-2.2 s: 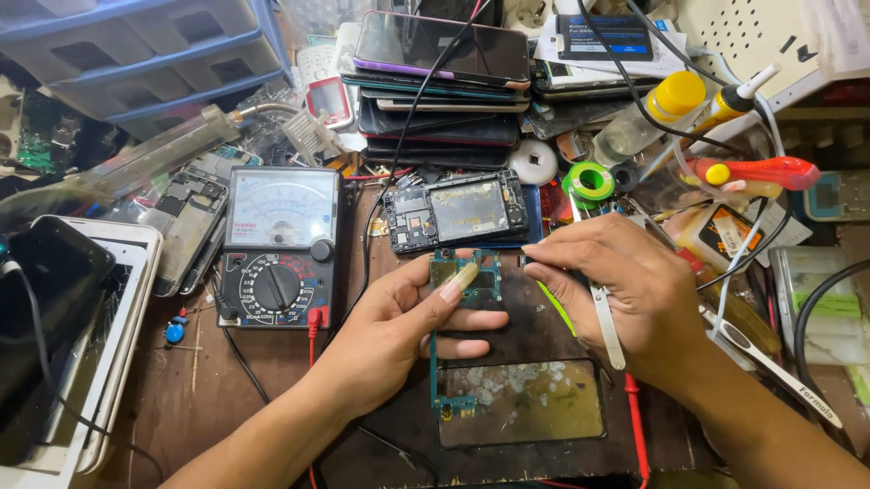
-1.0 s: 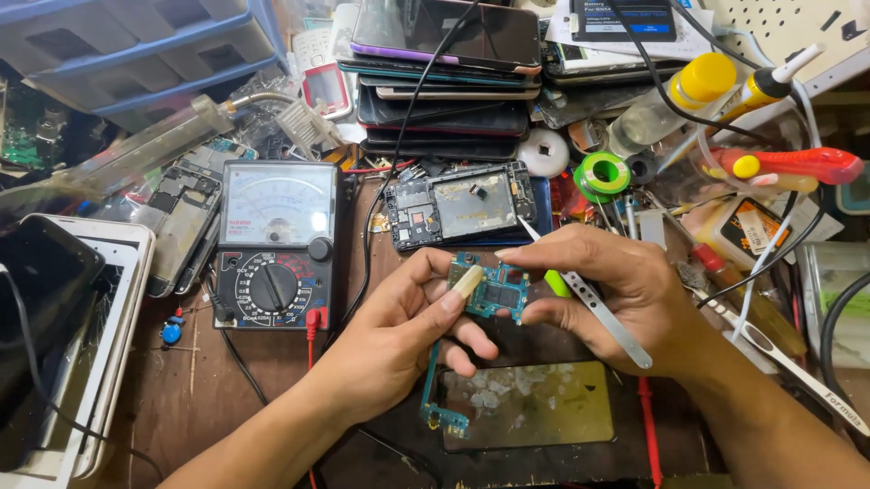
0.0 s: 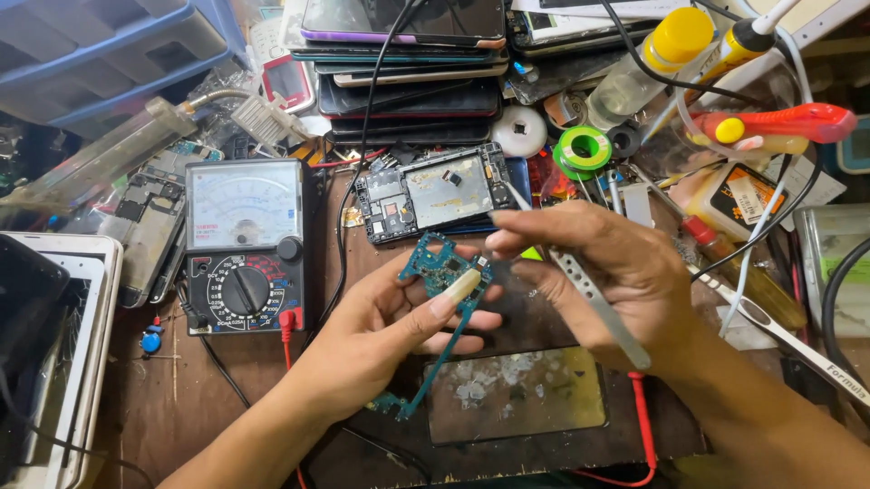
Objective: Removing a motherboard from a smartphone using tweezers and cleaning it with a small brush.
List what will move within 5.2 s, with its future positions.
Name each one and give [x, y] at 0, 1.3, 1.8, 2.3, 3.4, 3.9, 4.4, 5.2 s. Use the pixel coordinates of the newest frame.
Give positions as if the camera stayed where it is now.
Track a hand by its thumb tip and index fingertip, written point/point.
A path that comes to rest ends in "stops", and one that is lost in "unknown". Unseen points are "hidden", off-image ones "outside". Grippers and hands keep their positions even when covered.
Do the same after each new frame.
blue phone motherboard: [446, 276] [429, 266] stops
metal tweezers: [585, 285] [588, 287] [583, 302] [575, 323] [577, 340] [578, 337] [575, 343] [561, 324]
left hand: [450, 305]/[474, 256] [425, 277]/[455, 252] [425, 279]/[455, 254] stops
right hand: [520, 265]/[507, 220] [524, 286]/[504, 281] [528, 292]/[499, 297] [536, 293]/[492, 306] [529, 311]/[490, 311] [527, 315]/[490, 308] [528, 322]/[484, 307] [521, 307]/[477, 299]

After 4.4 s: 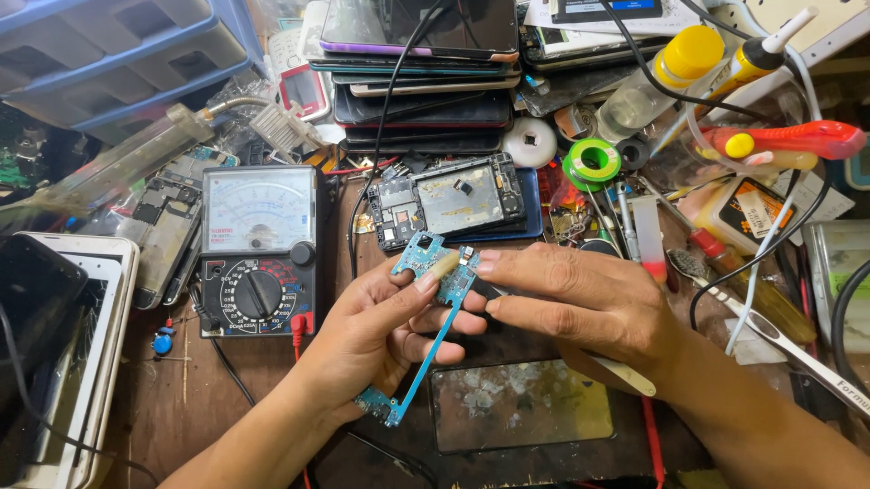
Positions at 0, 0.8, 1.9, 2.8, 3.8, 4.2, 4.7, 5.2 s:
blue phone motherboard: [438, 273] [437, 272] [440, 272] [451, 283] [491, 321] [478, 310] [478, 318] [491, 343]
metal tweezers: [585, 349] [571, 330] [590, 266] [639, 249] [640, 245] [624, 240] hidden hidden
left hand: [434, 284]/[461, 267] [434, 282]/[462, 265] [381, 245]/[460, 258] [414, 269]/[461, 239] [498, 368]/[471, 289] [458, 335]/[476, 291] [450, 306]/[442, 330] [458, 312]/[465, 349]
right hand: [538, 328]/[494, 312] [531, 312]/[486, 304] [539, 249]/[515, 222] [638, 273]/[647, 262] [658, 274]/[665, 258] [646, 277]/[644, 257] [626, 289]/[629, 264] [504, 379]/[483, 312]

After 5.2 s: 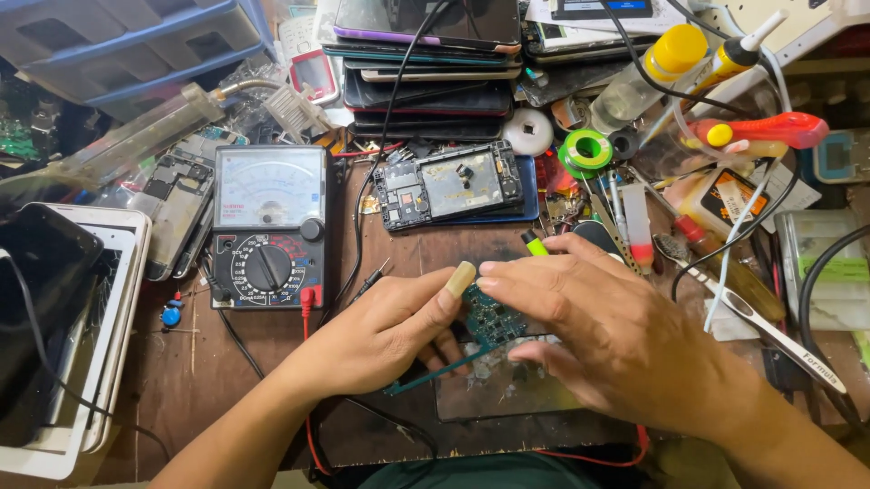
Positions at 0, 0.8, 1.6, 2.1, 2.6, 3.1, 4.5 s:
blue phone motherboard: [495, 318] [515, 308] [499, 290] [507, 285] [501, 284] [500, 282] [501, 291]
left hand: [464, 288]/[468, 326] [403, 262]/[437, 247] [422, 259]/[444, 249] [498, 335]/[476, 309] [483, 315]/[459, 320] stops
right hand: [506, 352]/[490, 285] [529, 340]/[522, 274] [507, 320]/[507, 241] [511, 313]/[514, 238] [505, 317]/[512, 237] [674, 206]/[677, 188] [509, 318]/[493, 264]

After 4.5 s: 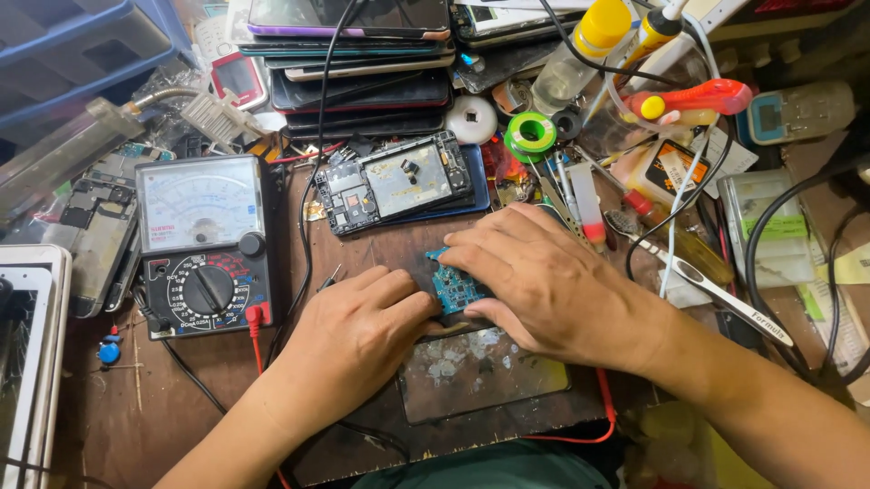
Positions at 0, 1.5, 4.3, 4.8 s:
left hand: [438, 311]/[417, 320] [444, 325]/[412, 321] [455, 328]/[408, 325] [454, 326]/[410, 319]

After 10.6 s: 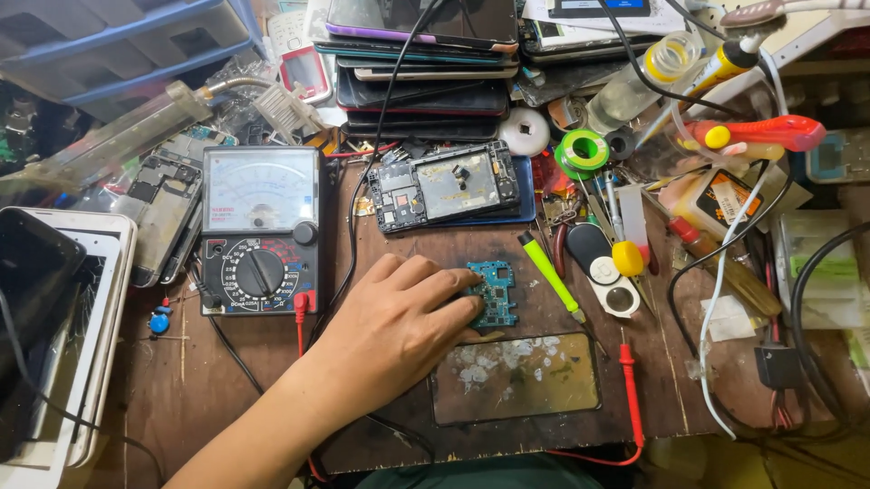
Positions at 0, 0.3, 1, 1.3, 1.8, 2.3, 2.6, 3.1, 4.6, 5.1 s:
white toothbrush: hidden [738, 178] [561, 291] [558, 279] [561, 278] [563, 276] [551, 294] [551, 300] [564, 292] [558, 305]
left hand: [477, 321]/[466, 311] [474, 321]/[448, 314] [474, 321]/[453, 294] [475, 322]/[447, 302] [475, 313]/[448, 305] [474, 322]/[451, 307] [475, 316]/[452, 305] [474, 314]/[455, 306] [477, 315]/[450, 307] [474, 312]/[447, 309]

